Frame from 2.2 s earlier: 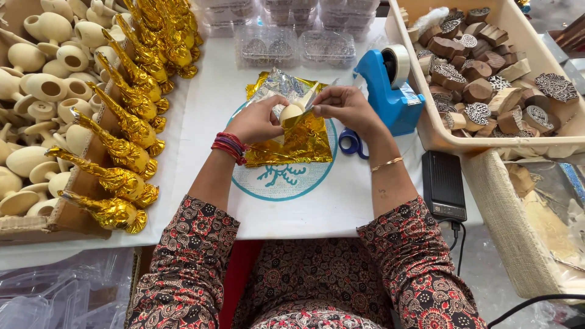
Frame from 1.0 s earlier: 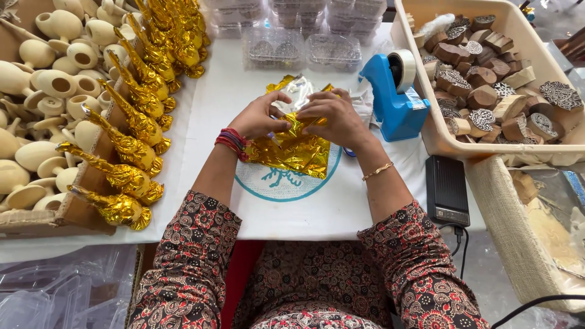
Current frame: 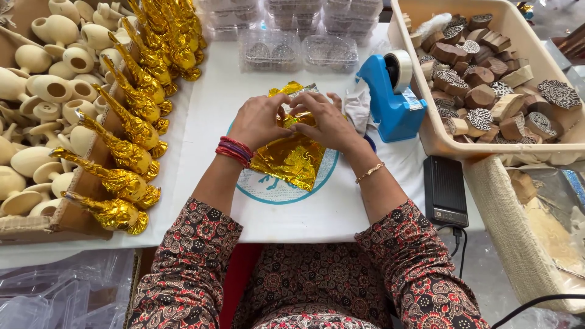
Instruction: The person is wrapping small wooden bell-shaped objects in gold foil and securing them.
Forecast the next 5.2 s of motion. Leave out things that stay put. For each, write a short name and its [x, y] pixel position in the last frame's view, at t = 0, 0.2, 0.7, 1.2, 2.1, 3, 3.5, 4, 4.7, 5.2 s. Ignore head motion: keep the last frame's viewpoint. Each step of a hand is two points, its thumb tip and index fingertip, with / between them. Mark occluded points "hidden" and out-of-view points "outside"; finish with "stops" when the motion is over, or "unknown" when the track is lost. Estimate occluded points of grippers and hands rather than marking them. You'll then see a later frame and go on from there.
left hand: [293, 133]/[290, 104] [288, 129]/[283, 103] [276, 110]/[274, 112] [276, 124]/[271, 117] [280, 112]/[280, 107] [285, 128]/[284, 88] [284, 126]/[289, 77] [285, 123]/[289, 103] [286, 124]/[289, 112] [285, 124]/[289, 106]
right hand: [294, 127]/[292, 105] [294, 121]/[290, 104] [298, 144]/[291, 125] [298, 147]/[291, 129] [295, 146]/[289, 121] [294, 140]/[288, 103] [295, 136]/[285, 90] [316, 106]/[310, 82] [322, 105]/[323, 109] [315, 111]/[321, 109]

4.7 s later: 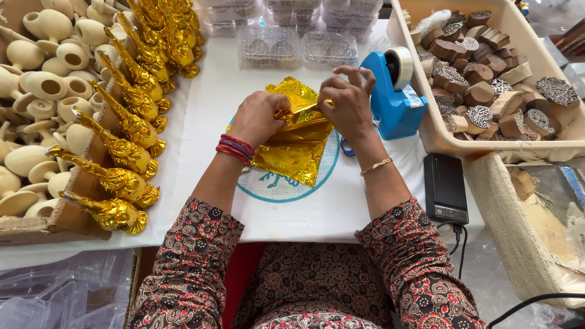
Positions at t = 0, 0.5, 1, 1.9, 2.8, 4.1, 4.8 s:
gold foil sheet with silver back: [302, 117] [298, 115] [297, 116] [295, 118] [290, 122] [279, 121] [285, 129]
left hand: [284, 122]/[286, 110] [283, 122]/[287, 104] [281, 122]/[289, 94] [282, 122]/[289, 96] [284, 122]/[286, 94] [259, 99]/[257, 91] [286, 114]/[281, 116]
right hand: [320, 102]/[321, 106] [313, 108]/[319, 107] [310, 113]/[320, 100] [308, 108]/[306, 102] [303, 122]/[297, 117] [297, 128]/[293, 116] [301, 125]/[298, 121]

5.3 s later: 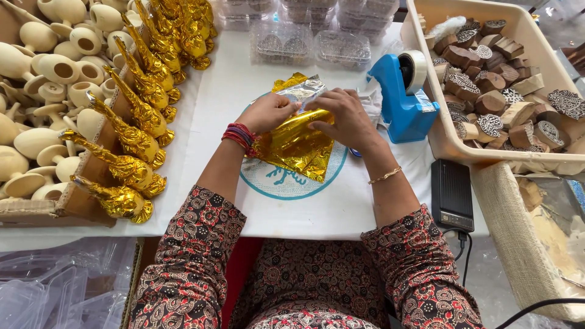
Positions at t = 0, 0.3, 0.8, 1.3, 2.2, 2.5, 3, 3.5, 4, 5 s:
gold foil sheet with silver back: [297, 128] [300, 131] [301, 134] [320, 110] [327, 127] [357, 104] [309, 122] [308, 103] [315, 113] [306, 135]
gold foil sheet with silver back: hidden hidden hidden [299, 145] [300, 102] [315, 131] [321, 86] stops
left hand: [301, 106]/[286, 120] [297, 95]/[293, 112] [286, 104]/[289, 107] [288, 122]/[288, 114] [294, 136]/[295, 109] [299, 145]/[292, 109] [284, 132]/[301, 101] [294, 108]/[293, 81] [297, 99]/[298, 90] [289, 121]/[295, 107]
right hand: [310, 127]/[306, 111] [314, 137]/[301, 112] [320, 152]/[308, 127] [332, 127]/[331, 97] [333, 148]/[322, 108] [351, 114]/[354, 77] [310, 139]/[301, 97] [317, 108]/[325, 86] [311, 127]/[305, 111] [313, 125]/[316, 104]

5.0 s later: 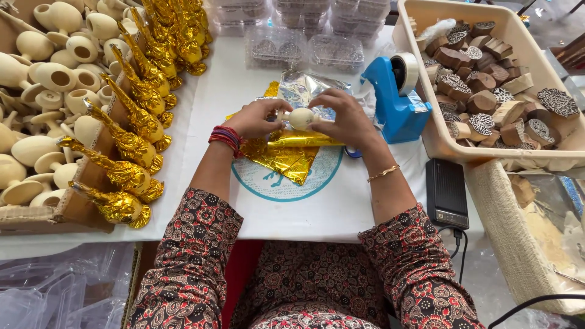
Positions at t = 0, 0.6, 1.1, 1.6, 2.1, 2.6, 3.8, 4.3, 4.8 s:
gold foil sheet with silver back: [302, 138] [291, 147] [295, 129] [297, 119] [301, 127] [295, 135] [305, 116] [296, 116] [292, 121]
left hand: [284, 125]/[290, 110] [288, 119]/[292, 111] [285, 118]/[293, 109] [299, 110]/[290, 114] [284, 113]/[289, 115] [289, 130]/[297, 112] [297, 122]/[299, 118] [293, 113]/[286, 122] [285, 109]/[281, 115]
right hand: [308, 128]/[311, 107] [304, 157]/[303, 144] [303, 140]/[298, 119] [308, 109]/[301, 94] [311, 129]/[303, 114] [310, 139]/[302, 134] [312, 114]/[312, 110] [300, 133]/[303, 117] [301, 131]/[301, 112]

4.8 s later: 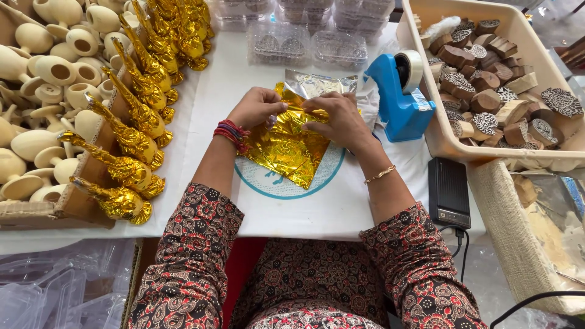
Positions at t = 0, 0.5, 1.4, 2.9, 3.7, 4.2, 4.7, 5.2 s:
gold foil sheet with silver back: [294, 119] [294, 118] [285, 122] [289, 133] [288, 130] [290, 131] [288, 130] [288, 126]
left hand: [287, 106]/[283, 112] [273, 94]/[274, 90] [268, 104]/[267, 101] [290, 120]/[290, 113] [290, 118]/[291, 115] [292, 114]/[295, 112] [291, 118]/[294, 111] [287, 108]/[287, 102]
right hand: [303, 129]/[303, 110] [304, 127]/[305, 114] [297, 126]/[296, 115] [299, 124]/[293, 108] [298, 137]/[296, 116] [296, 135]/[295, 112] [298, 140]/[296, 115] [296, 139]/[293, 100]

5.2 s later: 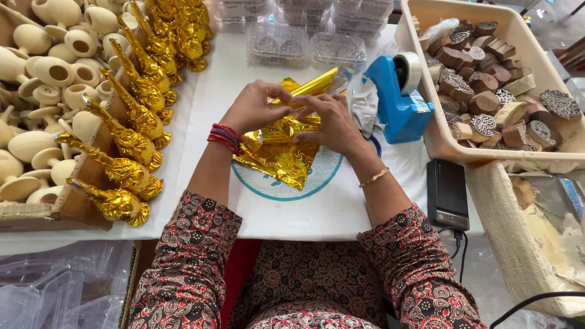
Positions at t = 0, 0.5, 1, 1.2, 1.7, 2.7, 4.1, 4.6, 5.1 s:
gold foil sheet with silver back: [288, 126] [295, 124] [294, 124] [297, 124] [302, 125] [300, 126] [305, 128] [301, 132] [298, 134]
piece of clear tape: hidden hidden hidden hidden [419, 106] [420, 98] [303, 107] [300, 112] [300, 114]
left hand: [287, 109]/[287, 102] [290, 139]/[289, 119] [292, 134]/[290, 117] [293, 134]/[290, 119] [295, 134]/[290, 120] [294, 135]/[288, 121] [297, 144]/[298, 111] [300, 137]/[298, 106] [299, 136]/[299, 110]
right hand: [295, 140]/[293, 101] [294, 142]/[291, 92] [297, 140]/[292, 91] [298, 141]/[291, 92] [428, 96]/[431, 98] [429, 106]/[436, 95] [311, 115]/[306, 94] [313, 120]/[308, 113] [306, 132]/[295, 107]

